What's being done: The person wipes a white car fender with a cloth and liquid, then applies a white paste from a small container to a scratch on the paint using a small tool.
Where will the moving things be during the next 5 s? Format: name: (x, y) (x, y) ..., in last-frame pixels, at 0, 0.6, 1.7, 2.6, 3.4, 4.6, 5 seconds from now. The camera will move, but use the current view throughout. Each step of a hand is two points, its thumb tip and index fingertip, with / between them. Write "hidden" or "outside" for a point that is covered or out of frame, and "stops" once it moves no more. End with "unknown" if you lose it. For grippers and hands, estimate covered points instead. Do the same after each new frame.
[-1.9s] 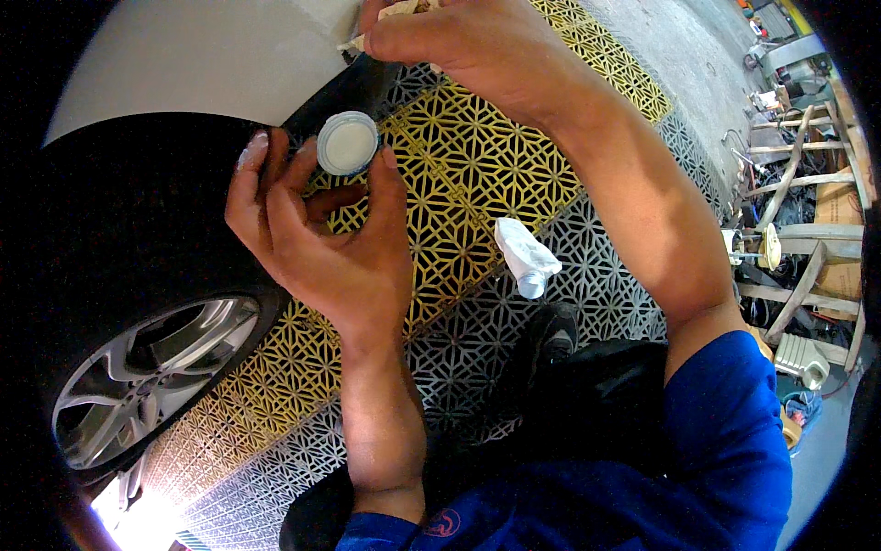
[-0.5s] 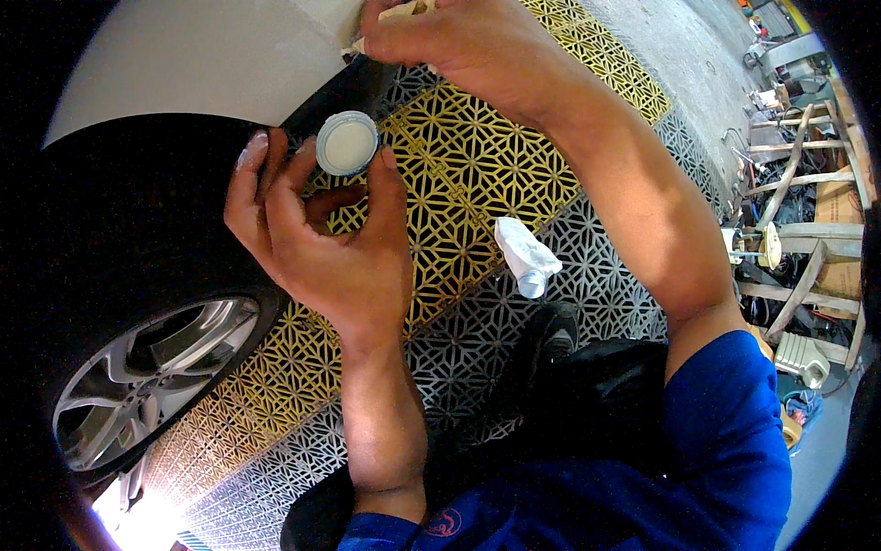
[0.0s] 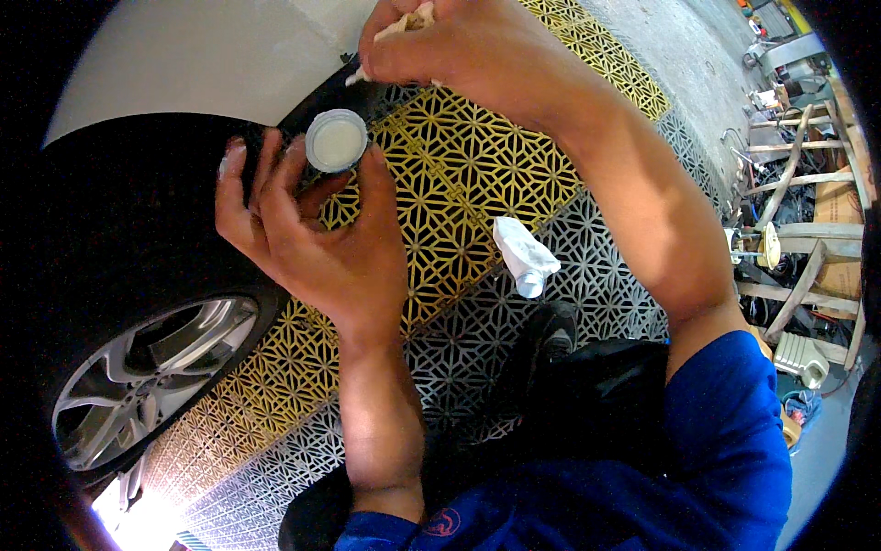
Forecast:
twisted beige paper applicator: (396, 32) (392, 52) (394, 24) (395, 23) (404, 23) stops
left hand: (372, 151)/(302, 137) (376, 150)/(314, 131) (382, 148)/(318, 133) stops
right hand: (356, 52)/(369, 54) (363, 111)/(390, 105) (366, 42)/(375, 44) (368, 41)/(377, 46) (375, 41)/(381, 48) (369, 45)/(381, 47) (368, 38)/(381, 44)

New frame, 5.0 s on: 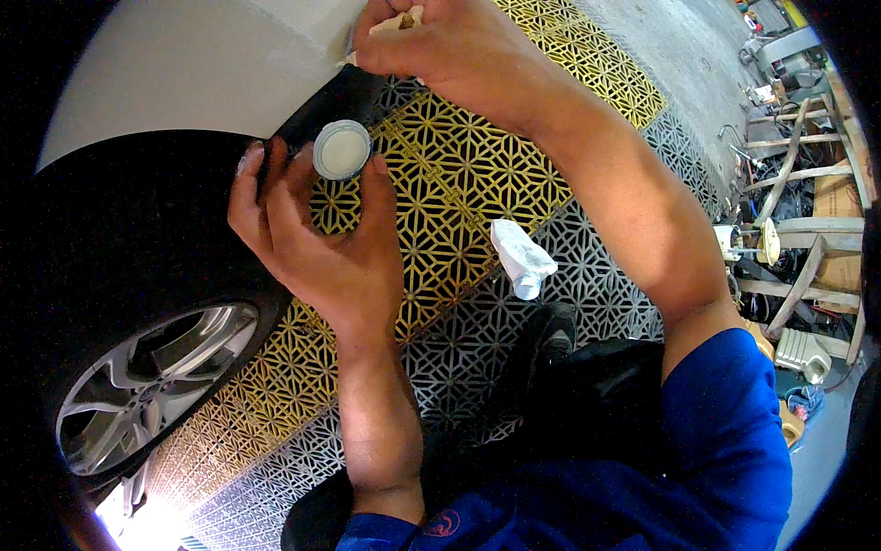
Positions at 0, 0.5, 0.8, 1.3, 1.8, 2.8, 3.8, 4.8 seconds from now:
twisted beige paper applicator: (390, 28) (389, 32) (386, 33) (391, 28) (390, 24) (386, 36) (401, 11) (367, 89)
right hand: (356, 49)/(370, 54) (356, 55)/(370, 61) (354, 57)/(362, 64) (357, 52)/(372, 57) (352, 44)/(365, 53) (349, 67)/(361, 62) (359, 54)/(375, 57) (370, 129)/(371, 110)

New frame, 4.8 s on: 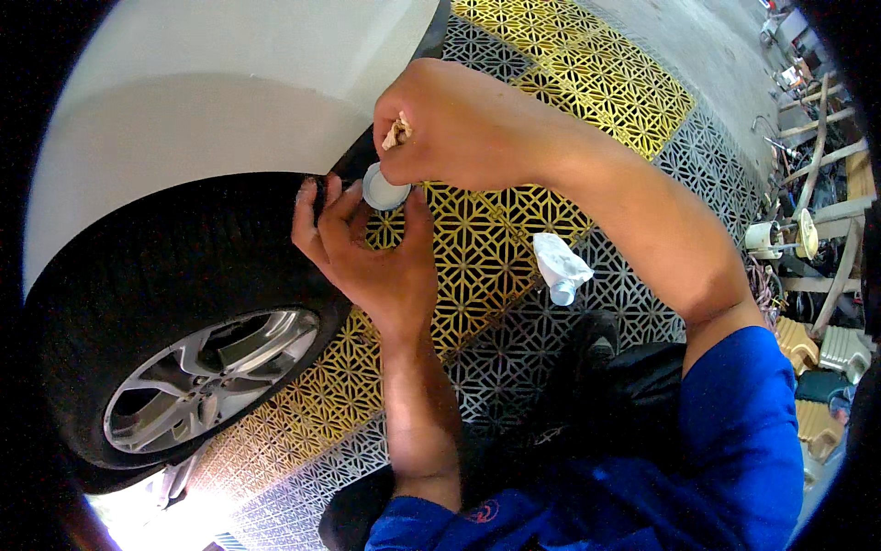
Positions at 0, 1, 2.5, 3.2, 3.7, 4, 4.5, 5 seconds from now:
twisted beige paper applicator: (396, 132) (401, 146) (368, 45) stops
right hand: (401, 164)/(403, 147) (404, 172)/(408, 155) (336, 89)/(339, 78) stops

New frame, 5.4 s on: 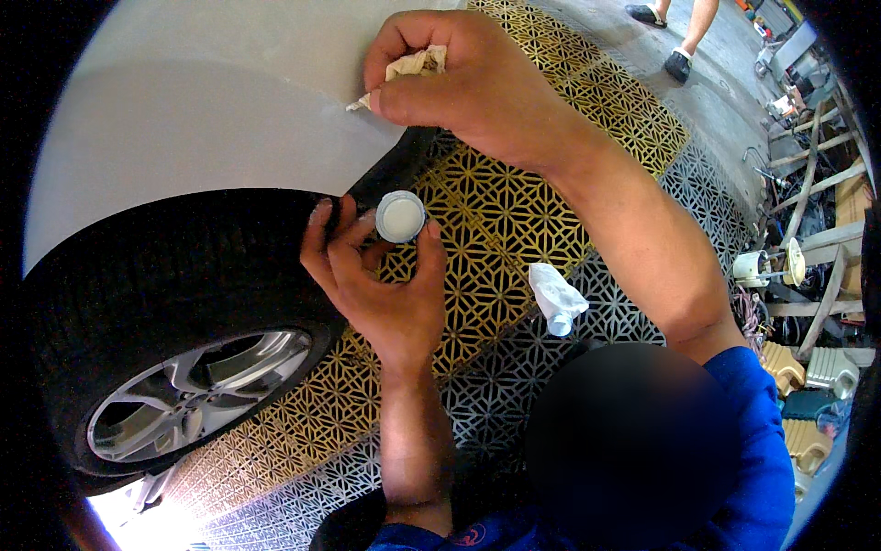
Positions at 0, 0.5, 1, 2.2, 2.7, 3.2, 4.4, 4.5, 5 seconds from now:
small blue cap of white paste: (401, 216) (402, 215) (401, 216) (398, 214) (421, 224) (435, 221) (402, 214) stops
twisted beige paper applicator: (409, 66) (409, 64) (400, 60) (462, 118) (454, 150) (445, 177) (420, 71) (417, 75) (411, 72)
left hand: (428, 226)/(374, 213) (431, 226)/(376, 213) (430, 226)/(375, 213) (428, 225)/(372, 209) (441, 236)/(391, 224) (456, 236)/(410, 219) (428, 223)/(374, 209) unknown
right hand: (368, 112)/(372, 98) (372, 108)/(374, 98) (360, 102)/(367, 88) (442, 158)/(441, 144) (450, 192)/(445, 170) (456, 214)/(452, 190) (386, 110)/(388, 103) (384, 112)/(386, 105) (376, 111)/(380, 106)

